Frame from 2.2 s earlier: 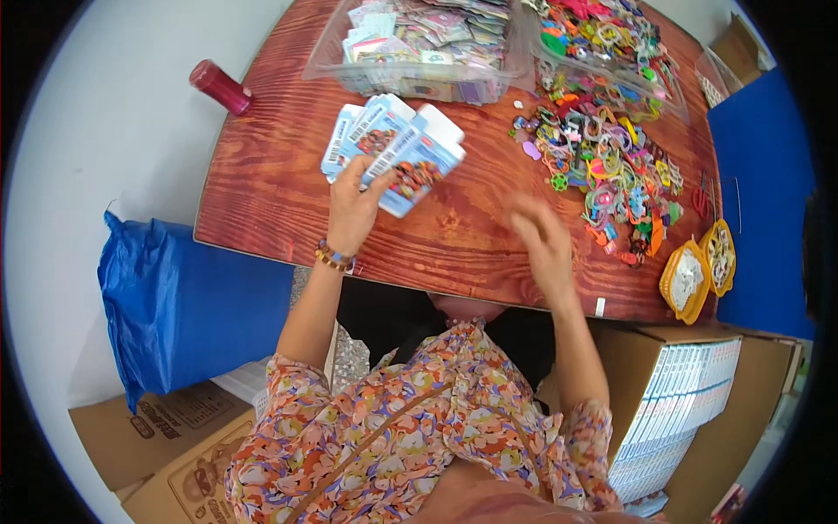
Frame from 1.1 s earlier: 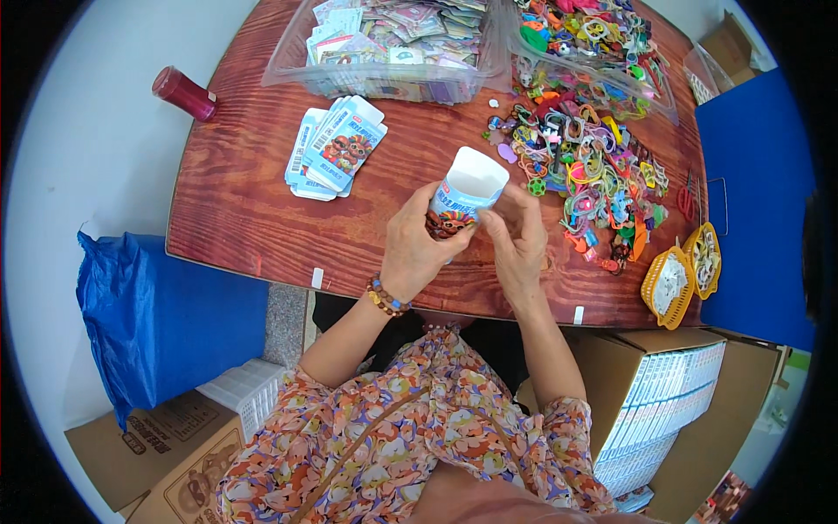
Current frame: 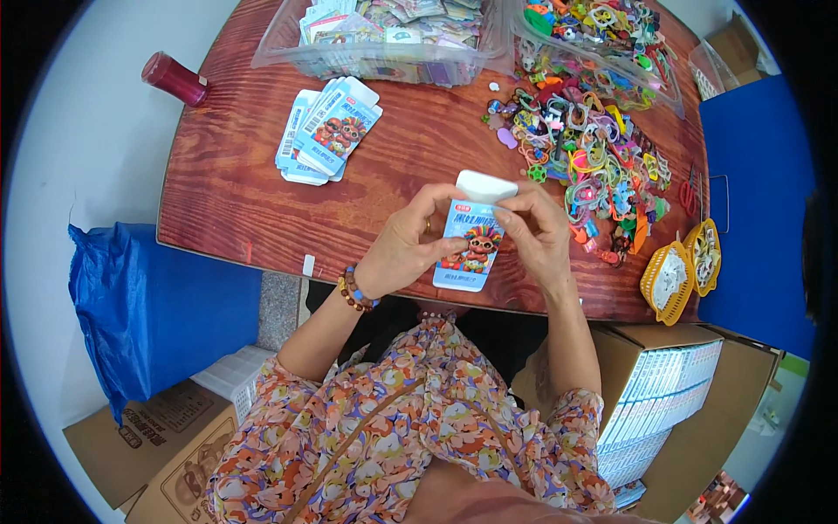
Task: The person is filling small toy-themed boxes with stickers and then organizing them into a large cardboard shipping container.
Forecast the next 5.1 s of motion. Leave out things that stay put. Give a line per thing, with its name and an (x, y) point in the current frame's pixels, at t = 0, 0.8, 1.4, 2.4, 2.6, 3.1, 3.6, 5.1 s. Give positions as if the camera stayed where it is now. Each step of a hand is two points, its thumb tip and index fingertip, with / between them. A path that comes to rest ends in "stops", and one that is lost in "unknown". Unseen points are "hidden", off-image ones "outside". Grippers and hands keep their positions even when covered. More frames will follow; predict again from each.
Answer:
small blue cartoon-printed box: (471, 238) (469, 251) (467, 250) (486, 190) (441, 193) (397, 214) (384, 200) (451, 188)
flat card packet in clear wrap: hidden hidden hidden hidden hidden hidden (393, 21) (457, 180)
left hand: (464, 241)/(463, 195) (462, 253)/(452, 199) (463, 250)/(462, 196) (472, 230)/(434, 151) (460, 230)/(412, 154) (409, 233)/(378, 180) (406, 223)/(365, 173) (442, 221)/(428, 155)
right hand: (497, 212)/(500, 203) (497, 216)/(485, 205) (494, 234)/(482, 207) (511, 183)/(499, 173) (454, 189)/(441, 187) (372, 34)/(381, 21) (402, 14)/(411, 13) (493, 146)/(491, 107)

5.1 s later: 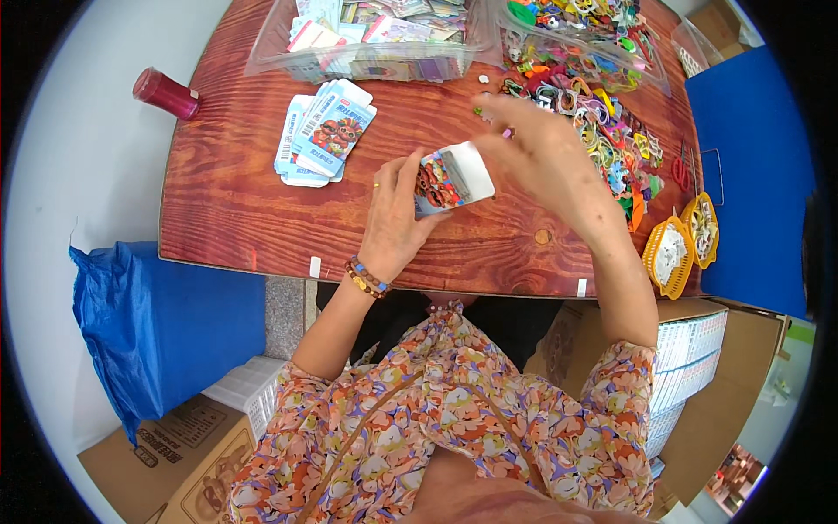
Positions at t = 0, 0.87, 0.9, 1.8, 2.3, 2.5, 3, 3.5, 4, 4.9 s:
small blue cartoon-printed box: (449, 181) (457, 203) (459, 203) (476, 203) (476, 204) (477, 209) (485, 215) (488, 216) (489, 216) (495, 215)
flat card packet in clear wrap: (454, 173) (466, 195) (467, 195) (483, 196) (484, 197) (486, 201) (495, 210) (498, 212) stops
pink-purple plastic toy: hidden hidden hidden hidden (574, 229) (570, 230) (563, 233) (552, 231) (555, 227) (529, 211)
left hand: (442, 214)/(425, 150) (465, 245)/(440, 178) (464, 243)/(440, 177) (475, 244)/(456, 176) (473, 243)/(456, 175) (472, 246)/(459, 178) (472, 245)/(468, 180) (474, 246)/(473, 180) (473, 247)/(473, 179) (482, 251)/(479, 181)
right hand: (488, 136)/(483, 98) (519, 187)/(521, 174) (528, 185)/(530, 172) (581, 196)/(589, 194) (577, 209)/(574, 206) (584, 220)/(590, 218) (575, 227)/(579, 224) (562, 231)/(569, 228) (555, 231)/(564, 230) (548, 205)/(541, 201)

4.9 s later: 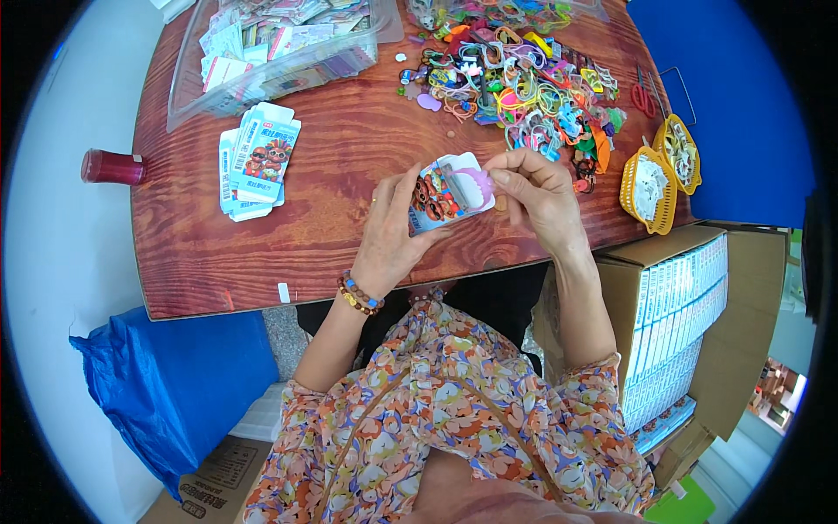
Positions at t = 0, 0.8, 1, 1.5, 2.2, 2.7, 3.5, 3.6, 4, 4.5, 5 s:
small blue cartoon-printed box: (445, 194) (455, 193) (453, 196) (433, 189) (456, 192) (478, 198) (507, 194) (501, 191) (464, 175) (453, 181) (459, 182)
small white sachet: hidden hidden hidden hidden hidden (648, 177) (534, 180) (522, 173) hidden hidden hidden
left hand: (443, 235)/(418, 164) (446, 230)/(428, 163) (447, 229)/(428, 164) (434, 223)/(414, 160) (451, 228)/(436, 164) (471, 233)/(462, 165) (501, 226)/(480, 156) (500, 227)/(479, 157) (470, 213)/(443, 151) (459, 217)/(434, 157) (462, 219)/(438, 157)
right hand: (495, 171)/(487, 168) (500, 189)/(493, 174) (491, 197)/(482, 178) (562, 151)/(558, 130) (641, 185)/(644, 185) (648, 174)/(646, 181) (548, 169)/(550, 163) (541, 174)/(542, 167) (633, 154)/(631, 153) (671, 163)/(677, 161) (680, 160)/(690, 161)

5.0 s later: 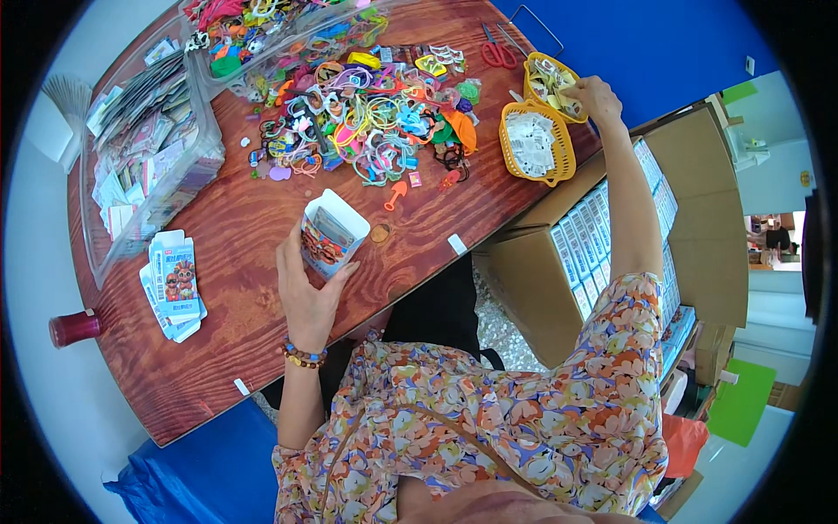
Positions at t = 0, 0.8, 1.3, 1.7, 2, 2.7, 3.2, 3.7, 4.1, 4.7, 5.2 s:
small blue cartoon-printed box: (331, 234) (347, 235) (351, 259) (352, 256) (319, 235) (322, 255) (324, 290) (328, 302) (336, 307) (338, 309) (361, 318)
small gold and white sachet: (566, 100) (429, 132) (354, 251) hidden hidden hidden hidden hidden hidden hidden hidden
left hand: (351, 264)/(302, 222) (368, 273)/(317, 221) (371, 292)/(323, 232) (370, 289)/(320, 233) (350, 263)/(285, 230) (334, 276)/(281, 246) (315, 304)/(296, 278) (324, 308)/(303, 284) (330, 311)/(301, 284) (337, 307)/(305, 278) (353, 315)/(339, 282)
right hand: (565, 92)/(576, 88) (445, 147)/(431, 142) (379, 258)/(366, 266) (379, 249)/(352, 254) (372, 257)/(350, 240) (341, 253)/(324, 225) (344, 275)/(328, 263) (328, 273)/(319, 267) (337, 279)/(322, 274) (348, 291)/(324, 281) (373, 287)/(357, 280)

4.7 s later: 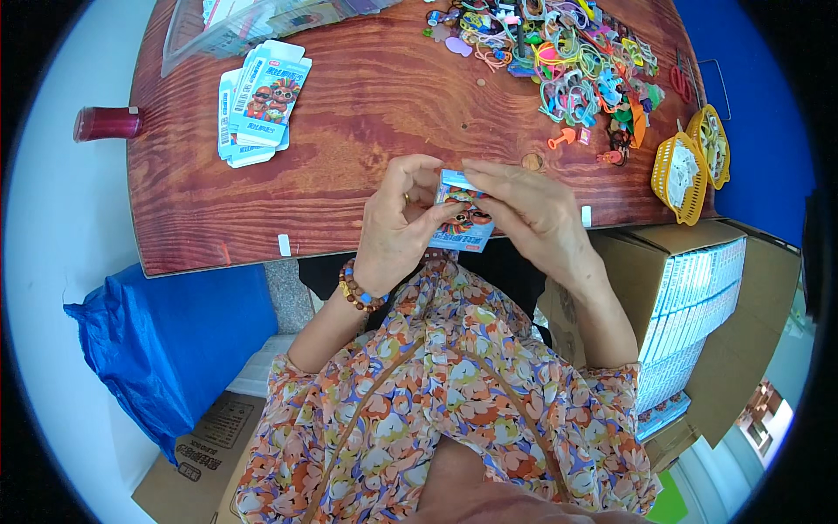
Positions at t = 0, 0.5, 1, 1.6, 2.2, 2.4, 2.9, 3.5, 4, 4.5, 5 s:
small blue cartoon-printed box: (462, 212) (475, 234) (483, 232) (497, 240) (507, 239) (507, 238) (505, 239) (496, 228) (503, 230) (514, 193) (508, 194)
left hand: (456, 209)/(440, 161) (467, 226)/(473, 185) (474, 222)/(479, 177) (488, 227)/(500, 194) (500, 226)/(510, 185) (504, 213)/(517, 182) (501, 213)/(518, 182) (496, 203)/(508, 174) (497, 199)/(507, 168) (512, 230)/(518, 160) (516, 238)/(528, 172)
right hand: (487, 200)/(470, 175) (504, 209)/(490, 193) (506, 229)/(502, 189) (522, 232)/(517, 208) (541, 240)/(538, 216) (550, 234)/(536, 218) (542, 242)/(526, 219) (530, 229)/(519, 211) (535, 237)/(542, 206) (522, 213)/(536, 165) (557, 221)/(558, 197)

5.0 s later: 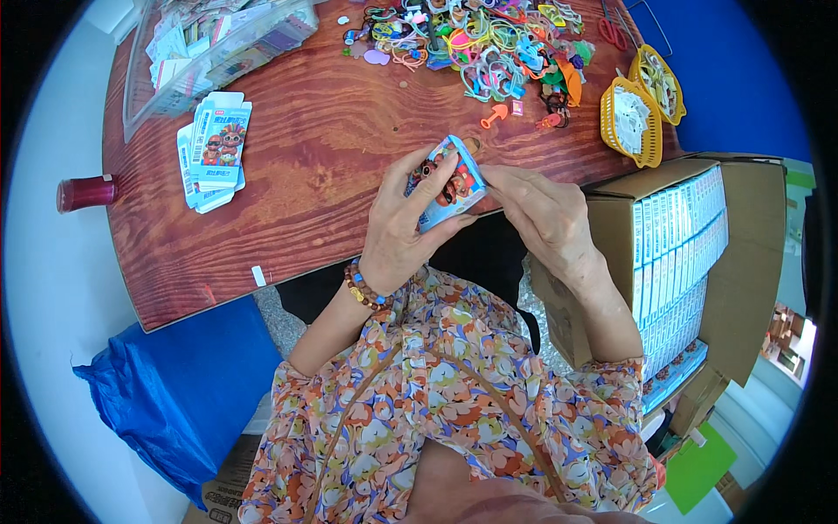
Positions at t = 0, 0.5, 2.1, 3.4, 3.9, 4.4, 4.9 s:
small blue cartoon-printed box: (445, 182) (446, 188) (658, 334) hidden hidden hidden hidden
left hand: (466, 222)/(457, 155) (468, 224)/(459, 164) (416, 186)/(393, 130) (408, 180)/(397, 136) (336, 180)/(332, 156) (323, 225)/(313, 206) (244, 141)/(199, 139)
right hand: (498, 195)/(490, 170) (497, 199)/(483, 180) (671, 334)/(673, 337) (721, 402)/(726, 405) (683, 322)/(686, 297) (491, 285)/(488, 263) (473, 268)/(470, 248)

